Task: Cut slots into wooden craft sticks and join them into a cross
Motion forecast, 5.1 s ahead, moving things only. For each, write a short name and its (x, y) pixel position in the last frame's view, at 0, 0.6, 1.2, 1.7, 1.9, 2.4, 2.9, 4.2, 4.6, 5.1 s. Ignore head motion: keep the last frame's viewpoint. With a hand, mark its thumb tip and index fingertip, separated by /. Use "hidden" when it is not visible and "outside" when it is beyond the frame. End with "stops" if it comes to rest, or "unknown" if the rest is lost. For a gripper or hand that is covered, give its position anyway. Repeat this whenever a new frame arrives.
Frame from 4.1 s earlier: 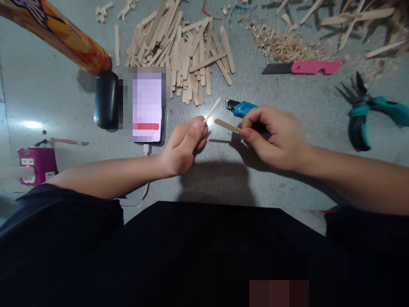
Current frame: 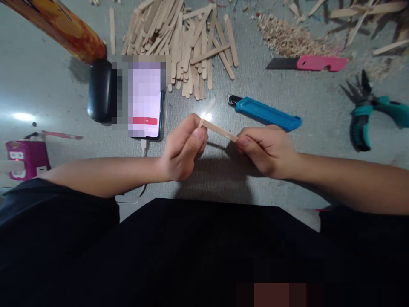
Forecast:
plain wooden craft stick: (203, 119) (199, 115) (204, 118) (209, 122) (217, 132) (219, 127) (221, 131) (222, 126) (221, 139) (205, 114)
slotted wooden craft stick: (221, 131) (233, 116) (228, 121) (228, 126) (220, 133) (221, 127) (217, 131) (215, 123) (222, 145) (207, 117)
left hand: (201, 124)/(198, 141) (207, 118)/(198, 136) (215, 124)/(204, 139) (220, 140)/(207, 150) (229, 153)/(212, 158) (230, 134)/(205, 153) (231, 138)/(211, 161) (231, 131)/(221, 152) (223, 145)/(215, 151) (199, 114)/(190, 108)
right hand: (232, 145)/(246, 159) (248, 125)/(259, 117) (243, 128)/(249, 124) (240, 136)/(243, 133) (231, 146)/(238, 138) (236, 136)/(235, 147) (235, 139)/(229, 151) (237, 132)/(230, 138) (268, 122)/(268, 109) (259, 111)/(257, 106)

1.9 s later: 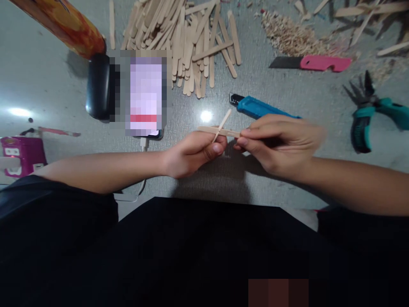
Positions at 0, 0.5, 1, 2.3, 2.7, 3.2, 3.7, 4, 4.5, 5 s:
blue utility knife: (265, 110) (265, 110) (265, 110) (265, 110) (265, 110) (265, 110) (265, 110) (266, 110) (257, 99) (329, 127)
plain wooden craft stick: (219, 130) (221, 126) (223, 130) (224, 125) (223, 139) (207, 113) (205, 109) stops
slotted wooden craft stick: (222, 132) (222, 126) (218, 130) (217, 122) (223, 145) (208, 116) (210, 109) stops
left hand: (231, 153)/(213, 158) (232, 133)/(206, 153) (233, 138)/(212, 160) (233, 130)/(222, 152) (224, 145)/(215, 150) (200, 113)/(191, 106) (182, 68)/(176, 60) (169, 49)/(167, 48) (213, 162)/(202, 168) (215, 172)/(221, 149)
right hand: (233, 146)/(240, 137) (238, 135)/(236, 147) (237, 138)/(230, 151) (238, 132)/(232, 137) (271, 122)/(271, 108) (261, 110)/(259, 105) (254, 110)/(247, 111) (247, 107)/(241, 98) (248, 101)/(246, 77) (308, 136)/(349, 88)

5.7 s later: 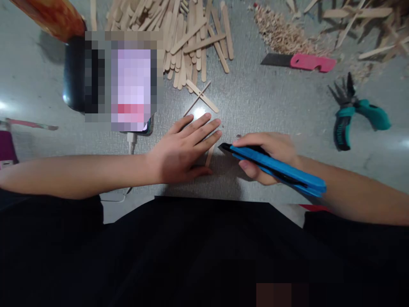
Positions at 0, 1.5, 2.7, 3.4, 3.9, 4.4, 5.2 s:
blue utility knife: (273, 168) (266, 164) (266, 164) (269, 162) (270, 168) (271, 173) (267, 179)
left hand: (209, 168)/(221, 133) (207, 168)/(222, 135) (208, 169)/(223, 135) (216, 165)/(218, 128) (214, 165)/(217, 129) (210, 171)/(218, 132) (203, 201)/(222, 161)
right hand: (238, 162)/(228, 146) (231, 163)/(219, 152) (231, 161)/(217, 157) (235, 159)/(220, 153) unknown

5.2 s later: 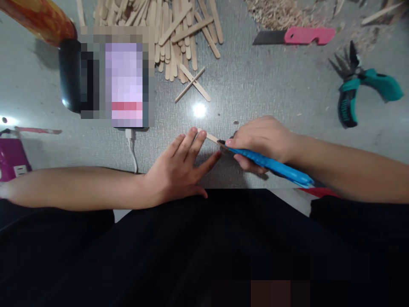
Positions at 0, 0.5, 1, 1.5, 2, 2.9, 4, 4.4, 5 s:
blue utility knife: (268, 164) (262, 168) (257, 170) (246, 167) (242, 170) (239, 171) (243, 170) (244, 170) (246, 168)
left hand: (206, 192)/(221, 150) (207, 192)/(229, 146) (206, 190)/(225, 146) (207, 190)/(222, 146) (209, 192)/(220, 146) (210, 191)/(220, 142) (213, 173)/(223, 141) stops
right hand: (235, 154)/(227, 150) (230, 160)/(225, 152) (223, 153)/(219, 145) (219, 153)/(216, 150) (220, 155)/(216, 153) (219, 154)/(217, 152) (223, 155)/(218, 152) (224, 153)/(219, 154) (227, 152)/(221, 154)

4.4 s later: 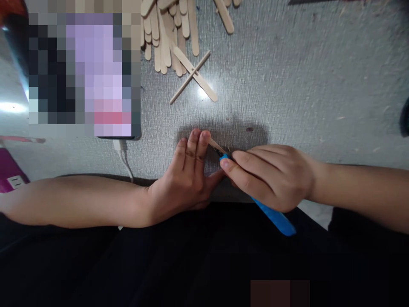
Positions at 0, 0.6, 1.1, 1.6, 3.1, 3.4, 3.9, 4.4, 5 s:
blue utility knife: (256, 194) (259, 194) (259, 192) (258, 194) (263, 199) (269, 196) (277, 198) (273, 202) (276, 203)
wooden craft stick: (217, 147) (216, 147) (217, 147) (217, 146) (217, 147) (220, 146) (219, 160) stops
left hand: (218, 183)/(231, 152) (219, 182)/(230, 151) (218, 182)/(236, 152) (221, 183)/(229, 152) (221, 185)/(241, 154) (215, 195)/(233, 155) (199, 188)/(216, 176) (214, 178)/(236, 137) (220, 177)/(228, 136)
right hand: (232, 171)/(226, 168) (236, 171)/(229, 169) (236, 170)/(225, 168) (234, 172)/(229, 168) (234, 173)/(231, 170) (236, 171)/(234, 169) (244, 176)/(237, 177) (235, 178)/(233, 177) (237, 173)/(234, 177)

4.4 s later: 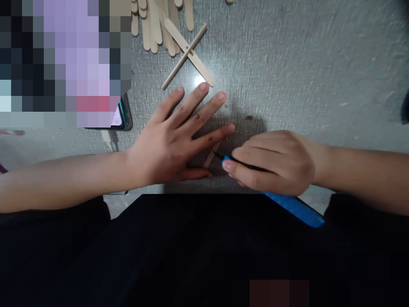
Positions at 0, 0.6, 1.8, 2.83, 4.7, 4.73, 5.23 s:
blue utility knife: (271, 192) (274, 193) (276, 194) (281, 198) (278, 180) stops
wooden craft stick: (214, 152) (213, 152) (214, 153) (214, 153) (218, 144) stops
left hand: (212, 170)/(234, 126) (217, 169)/(225, 126) (210, 166)/(228, 132) (209, 167)/(231, 133) (211, 188)/(231, 154) stops
right hand: (233, 169)/(230, 168) (234, 164)/(231, 168) (235, 165)/(235, 172) (236, 167)/(234, 174) (234, 163)/(238, 169) (234, 163)/(238, 169) (232, 165)/(244, 173)

